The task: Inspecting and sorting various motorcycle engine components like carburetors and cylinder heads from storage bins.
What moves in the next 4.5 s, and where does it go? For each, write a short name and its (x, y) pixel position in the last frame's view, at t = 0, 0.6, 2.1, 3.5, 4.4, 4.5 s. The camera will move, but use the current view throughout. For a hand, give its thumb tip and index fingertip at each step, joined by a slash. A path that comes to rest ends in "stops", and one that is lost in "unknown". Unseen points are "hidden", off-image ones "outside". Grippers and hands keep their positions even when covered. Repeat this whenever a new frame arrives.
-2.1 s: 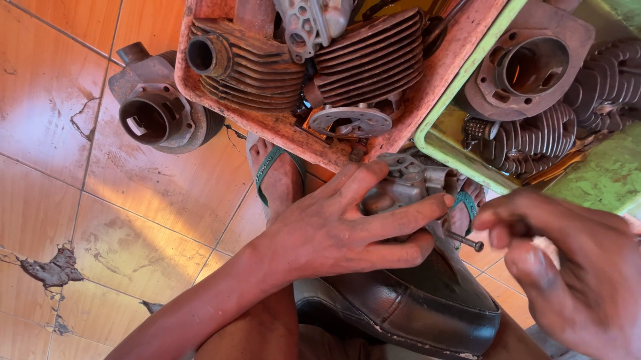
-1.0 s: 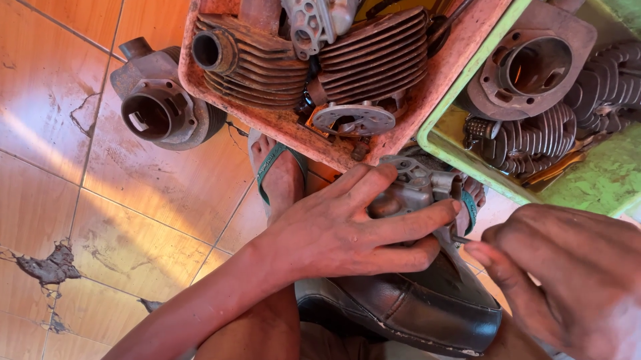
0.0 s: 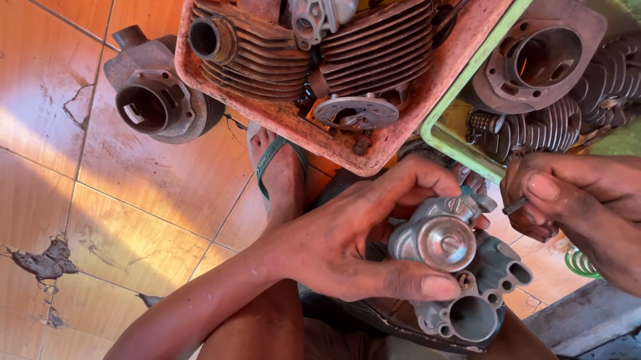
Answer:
grey carburetor with round silver cap: (459, 264) (439, 250) (376, 97) (371, 51) (371, 56) (376, 55)
long dark screw: (515, 207) (493, 198) hidden hidden hidden hidden
left hand: (444, 289)/(455, 206) (427, 266)/(458, 183) (400, 90)/(395, 72) (379, 25)/(392, 35) stops
right hand: (528, 182)/(534, 230) (518, 187)/(518, 224) (440, 18)/(427, 3) outside outside outside

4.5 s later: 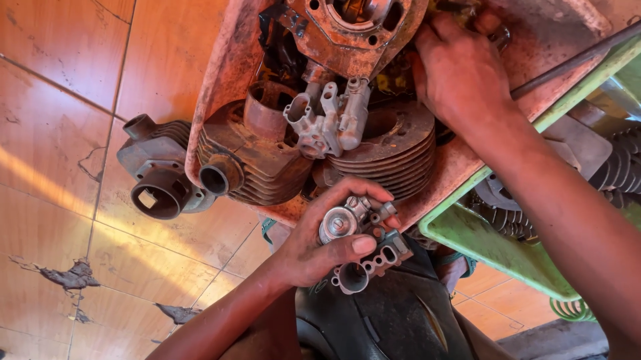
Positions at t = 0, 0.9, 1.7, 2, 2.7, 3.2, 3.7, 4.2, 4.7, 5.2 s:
grey carburetor with round silver cap: (364, 242) (351, 292) (339, 295) (333, 299) (334, 293) (335, 285) (334, 283) (329, 283) (328, 281) (338, 270)
left hand: (367, 239)/(385, 200) (355, 294)/(375, 245) (343, 298)/(366, 249) (337, 302)/(362, 250) (339, 294)/(362, 247) (340, 285)/(363, 239) (338, 283)/(360, 238) (334, 284)/(359, 238) (332, 279)/(356, 236) (348, 265)/(365, 230)
right hand: (417, 62)/(427, 43) (453, 49)/(437, 13) (464, 41)/(451, 14) (458, 44)/(458, 29) (455, 43)/(468, 21) (457, 38)/(458, 27) (444, 36)/outside (458, 52)/(459, 38) (464, 78)/(488, 50) (424, 87)/(438, 64)

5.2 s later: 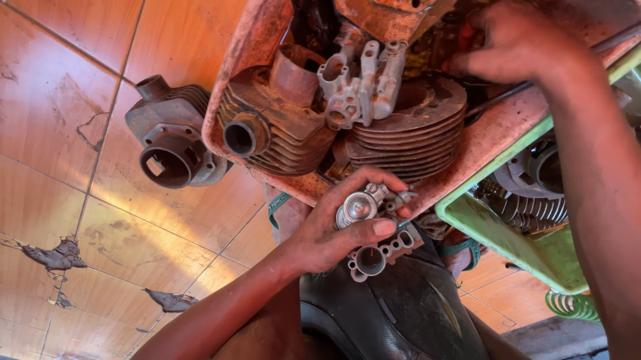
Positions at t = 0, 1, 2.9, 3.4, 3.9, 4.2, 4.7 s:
grey carburetor with round silver cap: (377, 230) (376, 224) (355, 293) (396, 298) (432, 302) (421, 235) (422, 232)
left hand: (393, 222)/(403, 193) (388, 210)/(401, 187) (362, 323)/(404, 274) unknown
right hand: (456, 64)/(469, 44) (425, 78)/(459, 2) (450, 69)/(442, 63) (452, 67)/(464, 74) (452, 52)/(461, 56) (452, 26)/(466, 46) (493, 43)/(471, 45)

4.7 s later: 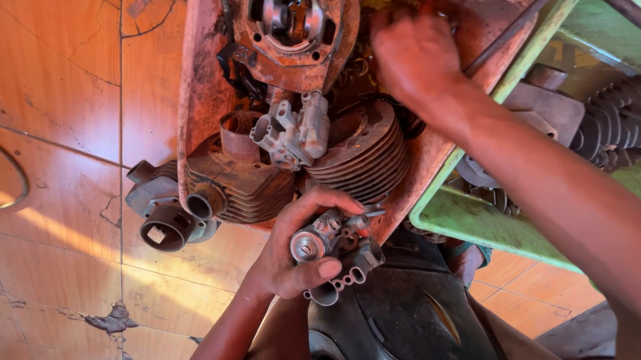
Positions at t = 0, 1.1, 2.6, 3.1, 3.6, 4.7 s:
grey carburetor with round silver cap: (339, 254) (291, 311) (320, 337) (336, 330) (304, 315) (269, 303)
dark brown round finned cylinder: (359, 152) (351, 159) hidden hidden (503, 277) (549, 269)
rusty finned cylinder with pipe stub: (238, 176) (238, 176) (238, 176) (238, 176) (238, 176) (336, 216)
left hand: (335, 263)/(357, 210) (285, 321)/(316, 260) (327, 358)/(349, 296) (348, 341)/(363, 291) (313, 320)/(327, 278) (248, 298)/(277, 269)
right hand: (415, 50)/(398, 56) (399, 184)/(333, 139) unknown

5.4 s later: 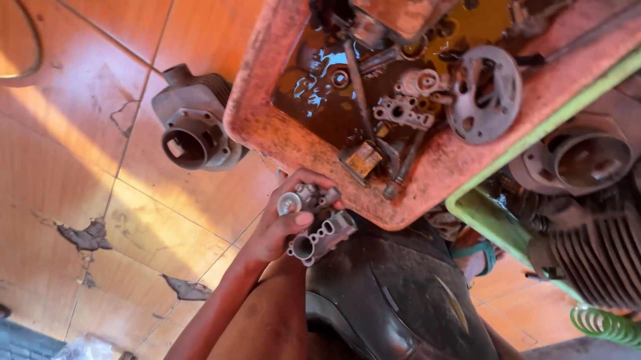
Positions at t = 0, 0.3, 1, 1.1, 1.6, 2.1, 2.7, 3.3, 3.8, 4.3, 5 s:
grey carburetor with round silver cap: (317, 222) (304, 188) (278, 150) (283, 150) (279, 151) (250, 157) (241, 157) (240, 157) (237, 156) (241, 155) (245, 159)
left hand: (307, 220)/(332, 186) (292, 179)/(316, 145) (277, 140)/(273, 106) (282, 141)/(276, 107) (271, 141)/(274, 106) (222, 144)/(250, 111) (214, 144)/(245, 115) (213, 145)/(246, 116) (210, 146)/(246, 118) (212, 142)/(250, 114) (212, 145)/(259, 114)

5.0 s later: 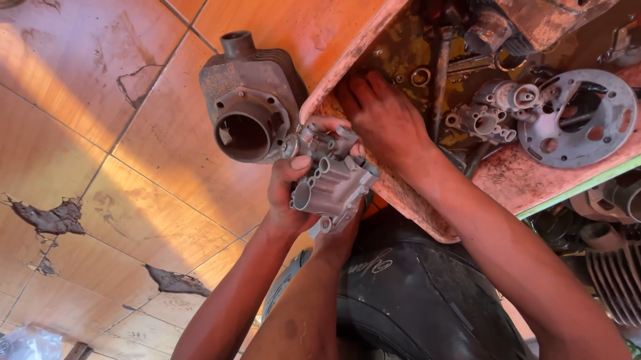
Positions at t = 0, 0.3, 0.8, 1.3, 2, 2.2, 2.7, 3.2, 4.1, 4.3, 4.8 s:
grey carburetor with round silver cap: (333, 176) (329, 177) (327, 180) (327, 176) (326, 183) stops
left hand: (304, 159)/(347, 124) (303, 160)/(345, 127) (296, 166)/(339, 126) (302, 160)/(334, 128) (298, 166)/(341, 134) (296, 167)/(338, 136) stops
right hand: (351, 99)/(347, 94) (341, 99)/(335, 89) (366, 111)/(345, 92) (411, 113)/(386, 88) (420, 133)/(399, 100) (401, 99)/(411, 89) (391, 108)/(384, 103) (405, 123)/(397, 98) (396, 115)/(384, 101) (384, 117)/(382, 98) (382, 111)/(372, 99)

